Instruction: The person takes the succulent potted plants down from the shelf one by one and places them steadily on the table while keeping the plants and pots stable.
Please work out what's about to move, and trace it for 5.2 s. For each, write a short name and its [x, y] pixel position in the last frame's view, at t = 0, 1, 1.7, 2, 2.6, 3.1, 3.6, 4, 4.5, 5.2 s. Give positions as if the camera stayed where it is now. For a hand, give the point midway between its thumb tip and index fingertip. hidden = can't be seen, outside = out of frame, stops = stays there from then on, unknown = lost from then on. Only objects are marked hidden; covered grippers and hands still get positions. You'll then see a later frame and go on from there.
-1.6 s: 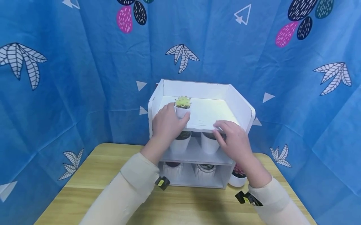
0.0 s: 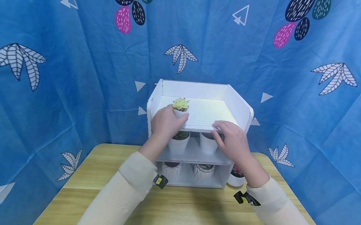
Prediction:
small green succulent in angular white pot: [180, 108] [177, 112] [173, 117] [170, 118] [161, 123] [154, 128] [147, 134] [143, 138] [139, 142] [135, 147]
left hand: [178, 111] [176, 117] [172, 122] [168, 125] [160, 129] [152, 132] [145, 137] [142, 142] [137, 145] [134, 149]

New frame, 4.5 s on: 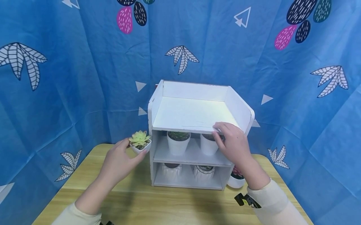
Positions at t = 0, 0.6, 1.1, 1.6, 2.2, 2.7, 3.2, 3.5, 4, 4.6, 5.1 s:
small green succulent in angular white pot: [140, 142] [136, 148] [136, 152] [137, 157] [139, 161] [139, 163] [140, 165] [141, 167] [141, 169] stops
left hand: [139, 145] [135, 149] [134, 155] [135, 160] [137, 163] [138, 165] [138, 168] [139, 170] [139, 172] stops

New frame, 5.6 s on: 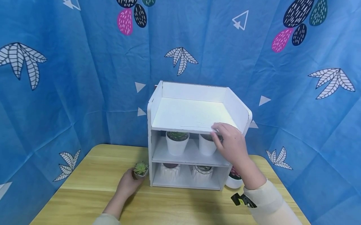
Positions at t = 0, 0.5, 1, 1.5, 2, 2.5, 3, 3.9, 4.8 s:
left hand: [136, 174] [135, 173] [134, 169] [136, 162] [137, 152] [140, 144] [142, 136] [148, 125] [167, 123]

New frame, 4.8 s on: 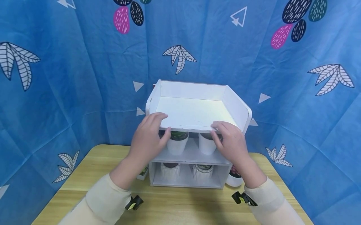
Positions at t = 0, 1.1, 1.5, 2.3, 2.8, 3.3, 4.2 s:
left hand: [166, 122] [179, 124] [181, 126] stops

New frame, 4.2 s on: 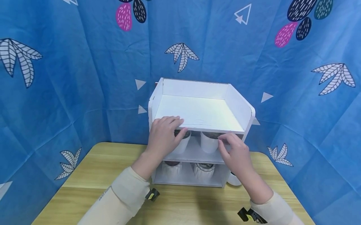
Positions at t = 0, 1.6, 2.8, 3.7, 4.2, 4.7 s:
right hand: [217, 141] [215, 135] [212, 133] [213, 137] [213, 141] [213, 145]

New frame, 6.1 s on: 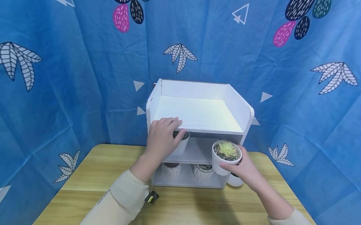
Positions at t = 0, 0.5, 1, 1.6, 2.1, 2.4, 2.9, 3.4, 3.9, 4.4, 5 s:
yellow-green succulent in round white pot: [226, 157] [233, 158] [247, 161] [259, 161] [265, 161] [265, 161] [265, 163] [263, 165] [261, 167] [260, 170] [258, 173]
right hand: [225, 154] [233, 155] [246, 158] [259, 159] [265, 159] [262, 159] [262, 160] [262, 163] [258, 166] [255, 168] [253, 171]

